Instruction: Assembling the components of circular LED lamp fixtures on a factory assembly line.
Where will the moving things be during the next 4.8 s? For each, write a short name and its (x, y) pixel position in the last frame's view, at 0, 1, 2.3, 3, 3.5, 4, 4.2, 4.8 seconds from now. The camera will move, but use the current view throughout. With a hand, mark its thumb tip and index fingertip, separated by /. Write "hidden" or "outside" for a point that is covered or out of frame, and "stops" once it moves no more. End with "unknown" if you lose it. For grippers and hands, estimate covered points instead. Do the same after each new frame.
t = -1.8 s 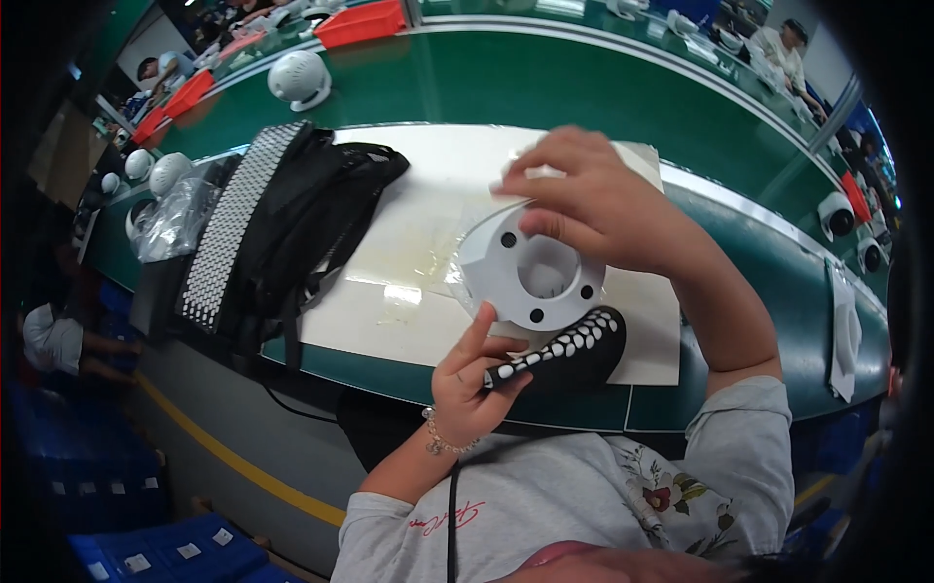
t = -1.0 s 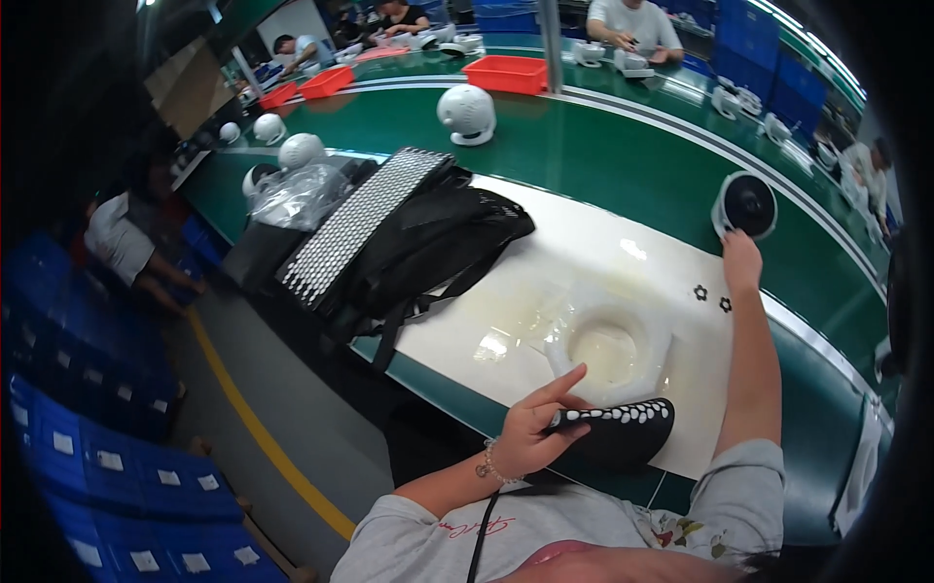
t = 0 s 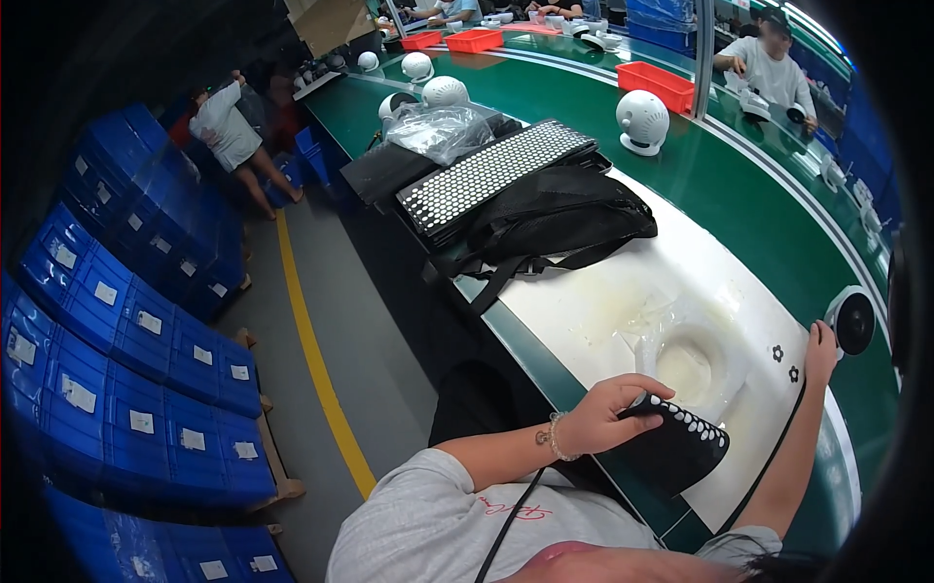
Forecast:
white round lamp fixture: (851, 321) (878, 406) stops

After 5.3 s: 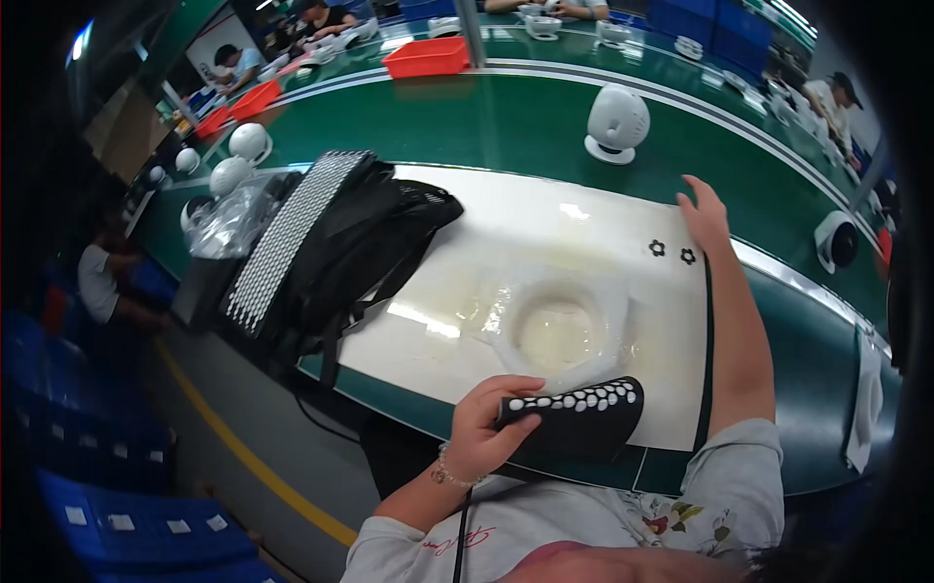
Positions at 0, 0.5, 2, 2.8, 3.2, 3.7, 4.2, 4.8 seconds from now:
black adhesive pad sheet: (579, 412) (581, 409) (538, 421) (526, 415) (540, 415) (567, 400) (578, 404) (578, 405)
white round lamp fixture: (617, 122) (642, 130) (575, 321) stops
left hand: (537, 417)/(529, 405) (538, 416)/(531, 407) (504, 451)/(487, 418) (500, 429)/(483, 403) (513, 431)/(498, 417) (532, 416)/(514, 403) (543, 419)/(527, 403) (543, 420)/(532, 407)
right hand: (684, 196)/(691, 175) (610, 168)/(623, 153) (598, 421)/(603, 383) (603, 410)/(618, 399) (603, 410)/(631, 396) (626, 283)/(670, 188) (623, 292)/(632, 204) (625, 288)/(640, 192)

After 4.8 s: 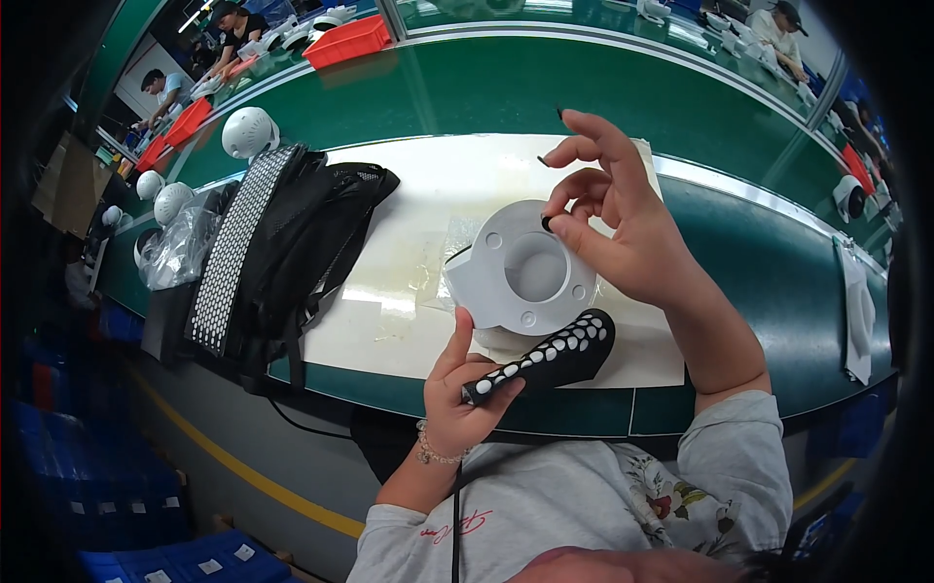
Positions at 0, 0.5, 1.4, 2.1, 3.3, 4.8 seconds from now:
black adhesive pad sheet: (550, 359) (548, 359) (543, 367) (549, 363) (540, 370) (522, 368)
white round lamp fixture: (525, 270) (527, 271) (512, 284) (524, 283) stops
right hand: (570, 224)/(564, 118) (567, 234)/(545, 151) (584, 276)/(544, 204) (589, 259)/(563, 169) (559, 332)/(563, 315) (557, 376)/(554, 364)

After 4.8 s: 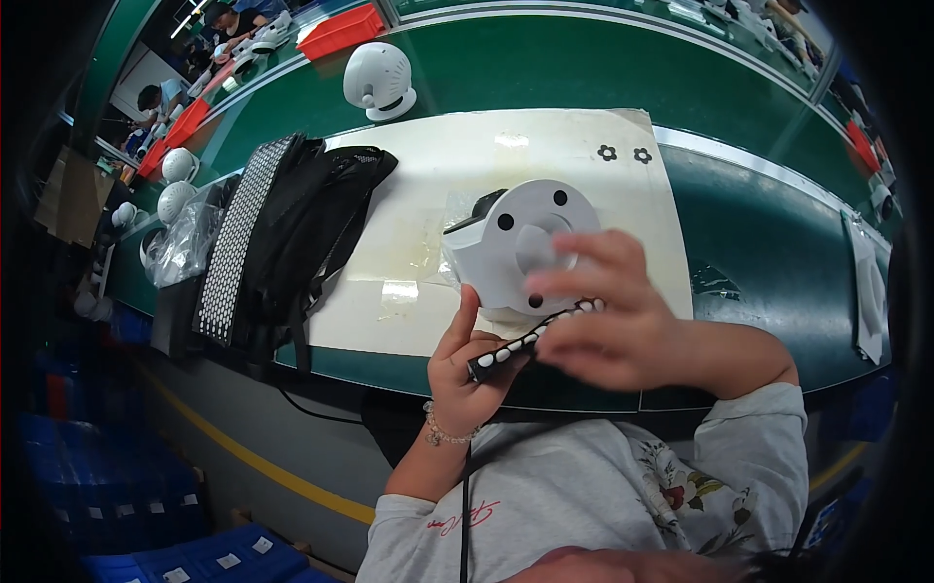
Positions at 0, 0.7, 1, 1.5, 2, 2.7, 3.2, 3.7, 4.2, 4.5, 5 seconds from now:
black adhesive pad sheet: (528, 343) (548, 337) (554, 334) (562, 332) (563, 331) (556, 331) (560, 339) (522, 341) (525, 334) (524, 339) (540, 343)
white round lamp fixture: (522, 249) (525, 249) (530, 247) (710, 46) (762, 94) stops
white round lamp fixture: (378, 79) (378, 79) (378, 79) (378, 79) (378, 79) (509, 36) (498, 227) (516, 242) stops
left hand: (521, 356)/(504, 345) (520, 357)/(498, 348) (522, 354)/(502, 349) (528, 362)/(512, 349) (528, 360)/(509, 349) (523, 353)/(508, 347) (523, 362)/(511, 352) (503, 355)/(484, 331) (503, 347)/(488, 339) (506, 351)/(494, 346) (515, 360)/(499, 354)
right hand: (561, 347)/(558, 334) (608, 306)/(601, 269) (595, 265)/(577, 228) (670, 103)/(663, 91) (667, 111)/(663, 108) (494, 101)/(501, 79) (528, 164)/(517, 149) (586, 335)/(582, 288) (593, 310)/(598, 300) (584, 320)/(583, 301) (583, 326)/(581, 271)

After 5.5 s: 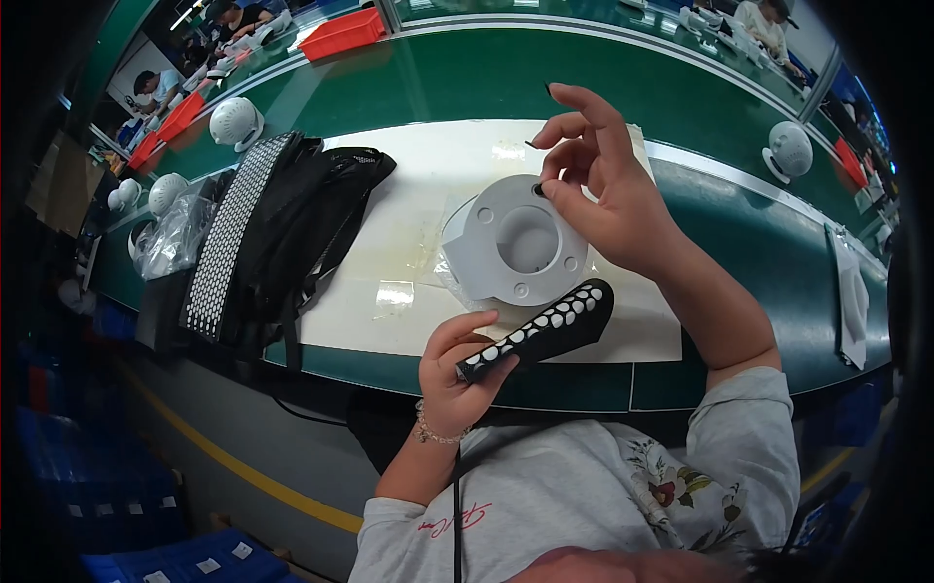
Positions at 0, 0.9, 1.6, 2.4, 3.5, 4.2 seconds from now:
black adhesive pad sheet: (544, 329) (551, 327) (531, 337) (526, 337) (541, 331) (534, 324)
white round lamp fixture: (517, 243) (506, 249) (507, 245) (510, 243) (517, 245) (527, 187)
left hand: (514, 358)/(497, 343) (522, 358)/(503, 343) (520, 351)/(503, 340) (517, 352)/(502, 343) (512, 355)/(498, 343) (505, 351)/(481, 325)
right hand: (562, 187)/(561, 89) (507, 212)/(474, 117) (538, 296)/(539, 290) (549, 306)/(547, 284) (589, 284)/(584, 262) (547, 133)/(538, 131)

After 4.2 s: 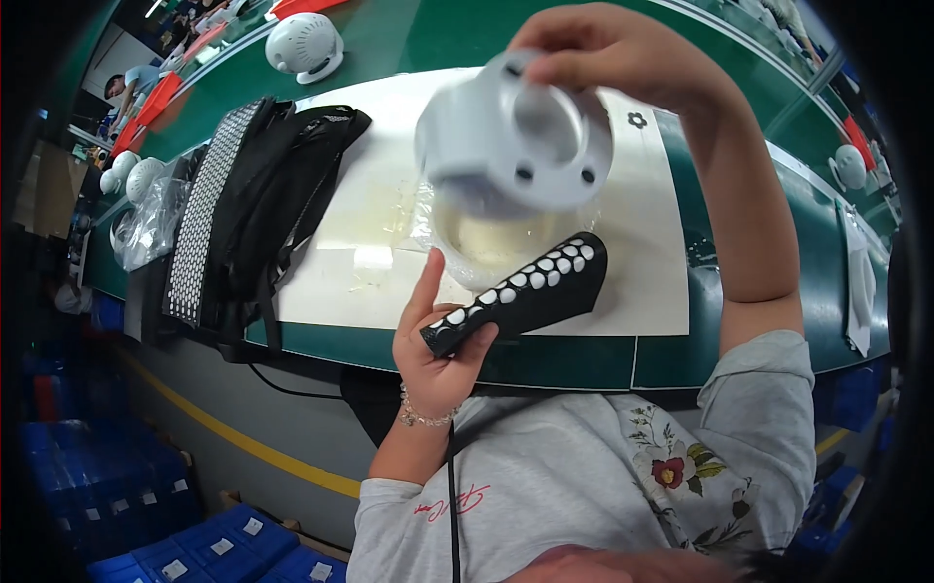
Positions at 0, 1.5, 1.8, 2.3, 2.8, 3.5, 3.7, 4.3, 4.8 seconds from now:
black adhesive pad sheet: (525, 294) (484, 270) (491, 271) (494, 275) (491, 278) (490, 274) (494, 273) stops
white round lamp fixture: (512, 138) (653, 47) stops
left hand: (492, 325)/(465, 296) (441, 274)/(436, 241) (457, 300)/(433, 238) (423, 299)/(432, 253) (415, 298)/(436, 256) (411, 286)/(443, 258) (406, 282)/(437, 264) (394, 281)/(437, 261) (397, 284)/(440, 264)
right hand: (534, 75)/(525, 75) (547, 280)/(525, 184) (550, 269)/(524, 193) (555, 269)/(525, 190) (556, 264)/(528, 187) (556, 262)/(528, 186) (553, 266)/(531, 189) (551, 265)/(526, 197) (549, 259)/(529, 193)

